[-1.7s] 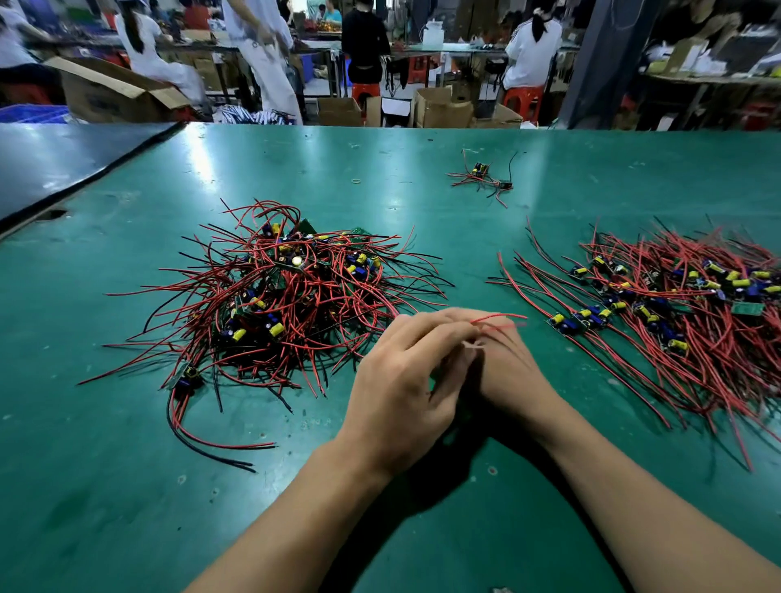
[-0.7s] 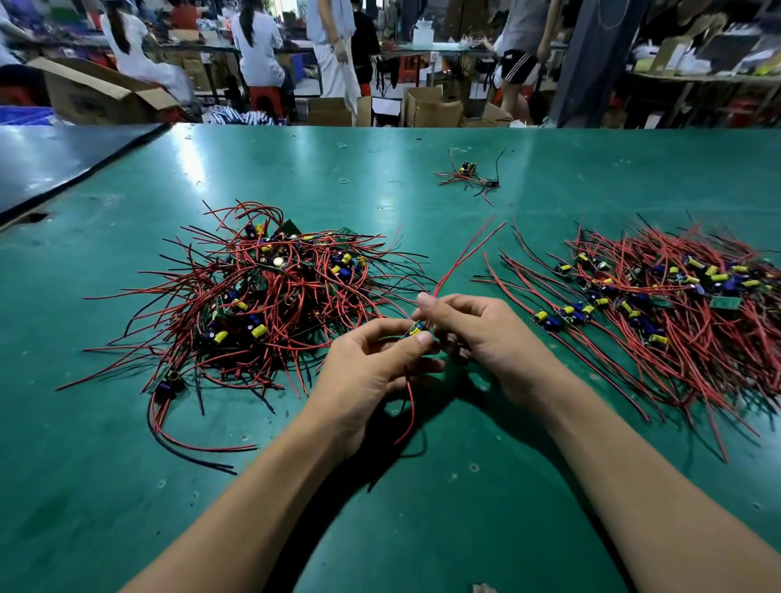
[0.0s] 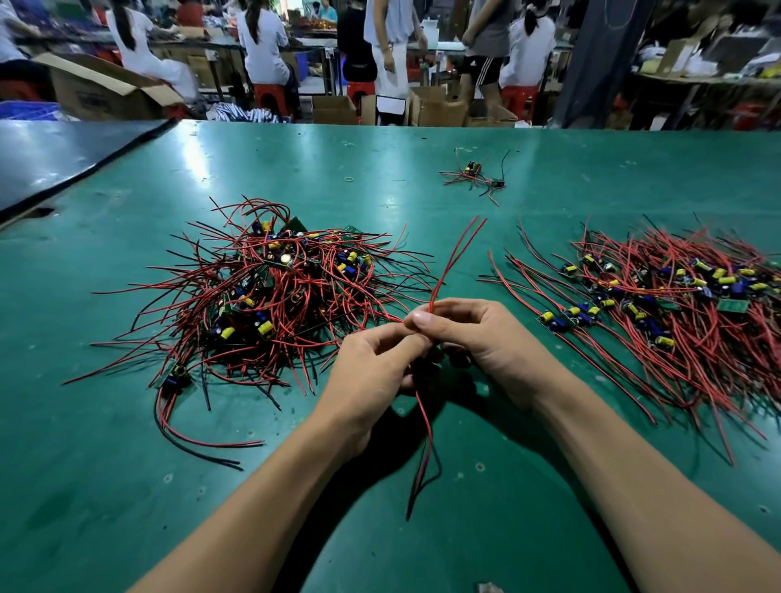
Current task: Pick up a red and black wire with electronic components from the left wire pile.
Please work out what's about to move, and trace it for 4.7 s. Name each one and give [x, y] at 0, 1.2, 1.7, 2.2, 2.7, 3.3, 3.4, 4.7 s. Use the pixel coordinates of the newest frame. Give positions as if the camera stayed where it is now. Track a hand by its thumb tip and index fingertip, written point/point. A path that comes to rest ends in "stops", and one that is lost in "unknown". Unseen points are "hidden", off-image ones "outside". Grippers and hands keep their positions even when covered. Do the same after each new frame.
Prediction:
small circuit board with red and black wires: [426, 357] [420, 380] [418, 375] [421, 384] [424, 391] [418, 385] [418, 387] [400, 320]
left hand: [427, 340]/[440, 343] [441, 350]/[447, 363] [437, 342]/[437, 361] [438, 347]/[434, 363] [446, 354]/[445, 367] [436, 349]/[436, 366] [436, 350]/[437, 367] [389, 292]/[393, 299]
right hand: [413, 317]/[406, 322] [454, 275]/[449, 311] [424, 297]/[415, 330] [428, 303]/[424, 335] [492, 270]/[480, 303] [436, 302]/[425, 325] [437, 302]/[430, 327] [390, 337]/[402, 355]

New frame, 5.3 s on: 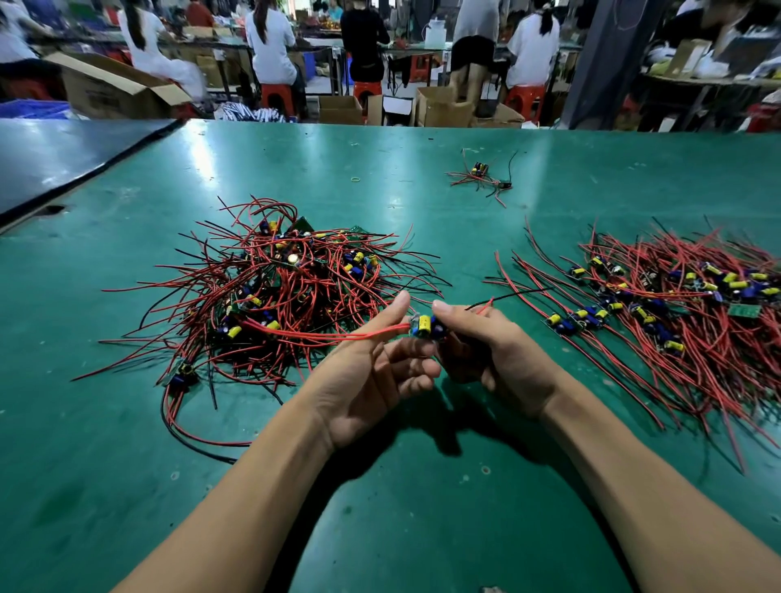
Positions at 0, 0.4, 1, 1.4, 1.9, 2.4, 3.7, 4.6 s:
small circuit board with red and black wires: [427, 326] [442, 344] [436, 363] [435, 372] [428, 383] [433, 384] [420, 378] [423, 387]
left hand: [421, 305]/[439, 334] [440, 340]/[439, 334] [446, 346]/[449, 345] [445, 351]/[448, 356] [441, 355]/[452, 366] [447, 360]/[453, 367] [438, 345]/[445, 347] [445, 358]/[446, 365]
right hand: [429, 305]/[444, 354] [432, 310]/[425, 313] [426, 309]/[438, 325] [430, 302]/[439, 319] [418, 327]/[404, 343] [458, 292]/[441, 318] [455, 298]/[462, 288] [456, 310]/[445, 314]

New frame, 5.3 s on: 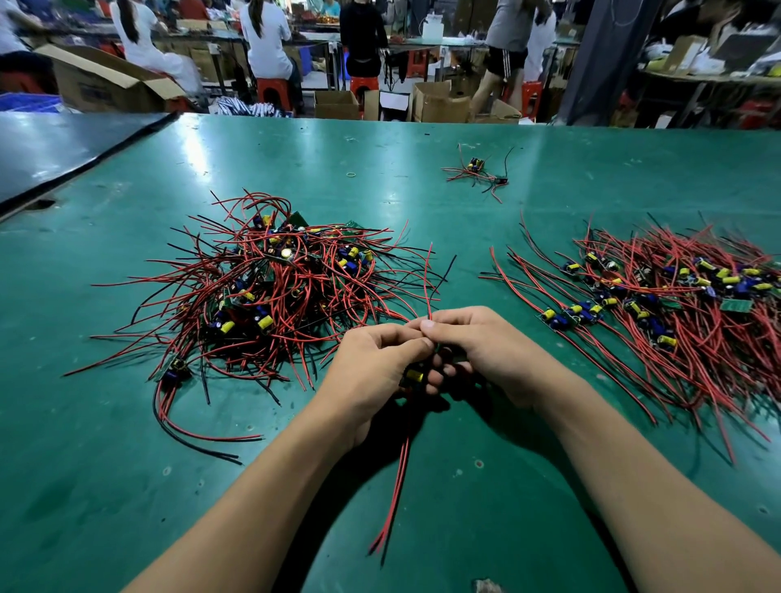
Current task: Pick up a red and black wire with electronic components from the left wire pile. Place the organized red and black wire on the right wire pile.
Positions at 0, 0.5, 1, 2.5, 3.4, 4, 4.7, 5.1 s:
small circuit board with red and black wires: [415, 375] [416, 374] [414, 375] [418, 393] [426, 353] [540, 321] stops
left hand: [430, 345]/[434, 352] [436, 344]/[439, 348] [431, 345]/[437, 347] [448, 364]/[452, 370] [356, 274]/[409, 294] [397, 320]/[403, 336] [385, 332]/[383, 345] [410, 345]/[401, 363]
right hand: [418, 322]/[406, 343] [448, 291]/[433, 301] [421, 303]/[414, 317] [474, 270]/[473, 304] [401, 319]/[426, 314] [453, 310]/[455, 303] [460, 320]/[477, 303] [420, 328]/[416, 309]

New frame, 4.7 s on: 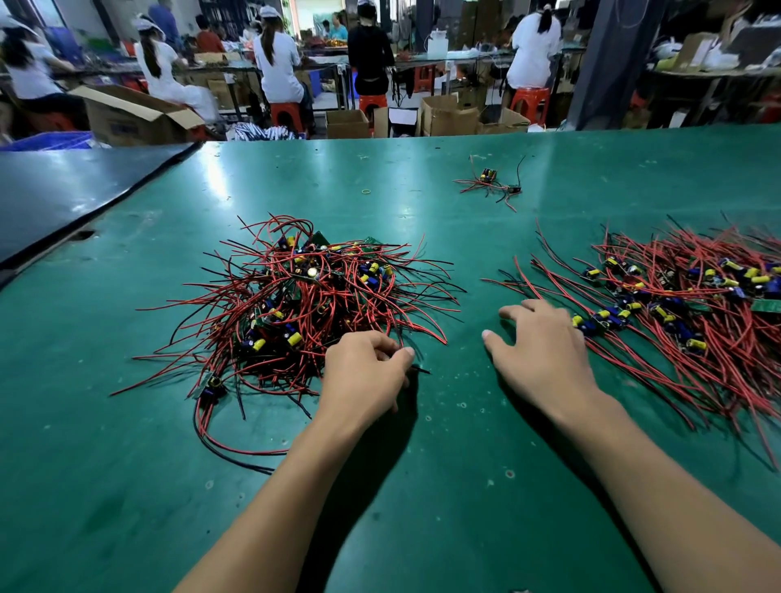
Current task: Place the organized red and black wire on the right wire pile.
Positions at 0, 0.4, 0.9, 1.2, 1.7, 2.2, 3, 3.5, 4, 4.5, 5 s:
small circuit board with red and black wires: [370, 280] [370, 280] [370, 280] [370, 280] [390, 317] [399, 300] [435, 326] [453, 359] [452, 384] [449, 408] [449, 398]
left hand: [408, 344]/[407, 357] [433, 356]/[425, 374] [483, 368]/[465, 393] [446, 324]/[423, 366] [381, 336]/[370, 328] [389, 333]/[378, 307] [435, 320]/[438, 331] [452, 350]/[458, 353] [460, 359]/[463, 364] [472, 370]/[471, 382] [465, 352]/[475, 359]
right hand: [481, 330]/[497, 312] [442, 339]/[437, 320] [445, 335]/[433, 329] [435, 306]/[432, 300] [384, 322]/[381, 298] [411, 292]/[408, 301] [433, 339]/[438, 317] [441, 332]/[429, 330] [450, 334]/[454, 335] [460, 317]/[473, 320] [473, 296]/[462, 305]

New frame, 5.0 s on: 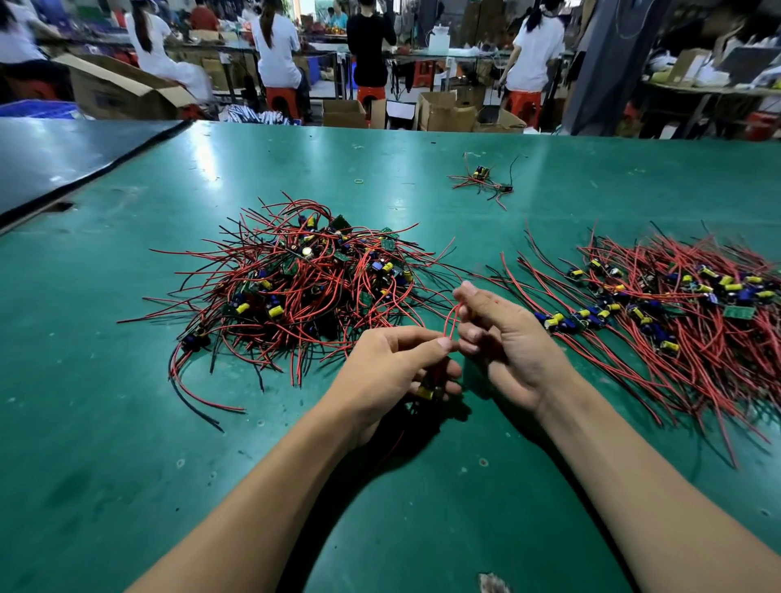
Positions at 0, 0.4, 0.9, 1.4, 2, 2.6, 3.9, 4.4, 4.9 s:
small circuit board with red and black wires: [430, 385] [424, 384] [425, 381] [421, 380] [422, 386] [417, 386] [415, 381] [411, 305] [438, 329]
left hand: [449, 343]/[458, 350] [444, 347]/[451, 351] [445, 347]/[444, 350] [446, 348]/[448, 353] [448, 347]/[452, 350] [442, 348]/[445, 354] [436, 325]/[438, 330] [378, 275]/[378, 283] [429, 306]/[445, 325]
right hand: [460, 288]/[448, 296] [426, 314]/[413, 333] [434, 321]/[427, 320] [443, 308]/[437, 316] [456, 299]/[448, 294] [455, 304]/[448, 314] [463, 292]/[450, 306] [419, 310]/[426, 329] [452, 322]/[440, 309]

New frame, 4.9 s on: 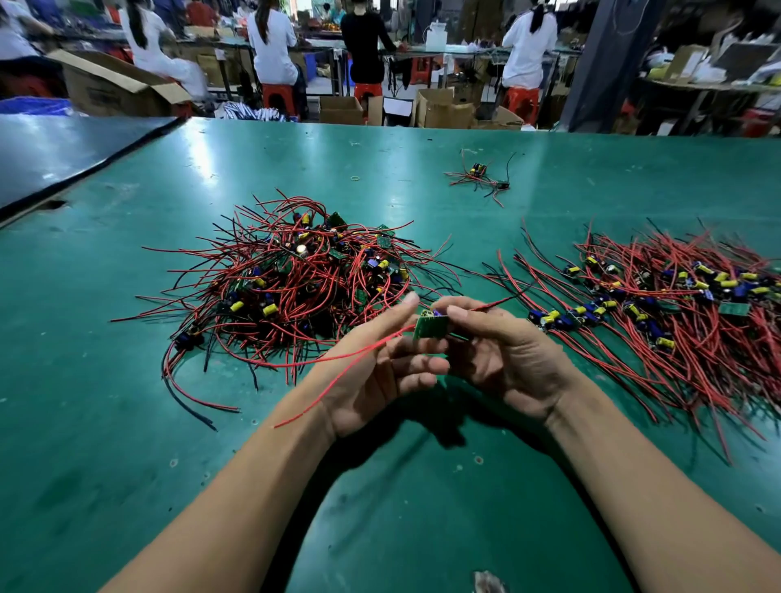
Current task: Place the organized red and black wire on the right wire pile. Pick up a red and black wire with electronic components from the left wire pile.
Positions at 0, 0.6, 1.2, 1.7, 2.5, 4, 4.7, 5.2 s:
small circuit board with red and black wires: [432, 325] [436, 356] [423, 371] [422, 379] [418, 396] [420, 357] [539, 316] [563, 317]
left hand: [424, 303]/[440, 322] [436, 345]/[437, 331] [432, 352]/[430, 358] [436, 347]/[439, 355] [445, 366]/[438, 372] [416, 315]/[426, 319] [392, 316]/[393, 311] [400, 312]/[407, 298]
right hand: [446, 318]/[434, 305] [426, 327]/[428, 321] [429, 335]/[429, 334] [441, 309]/[435, 310] [458, 292]/[467, 312] [449, 285]/[443, 308] [500, 309]/[509, 304] [482, 324]/[488, 322]

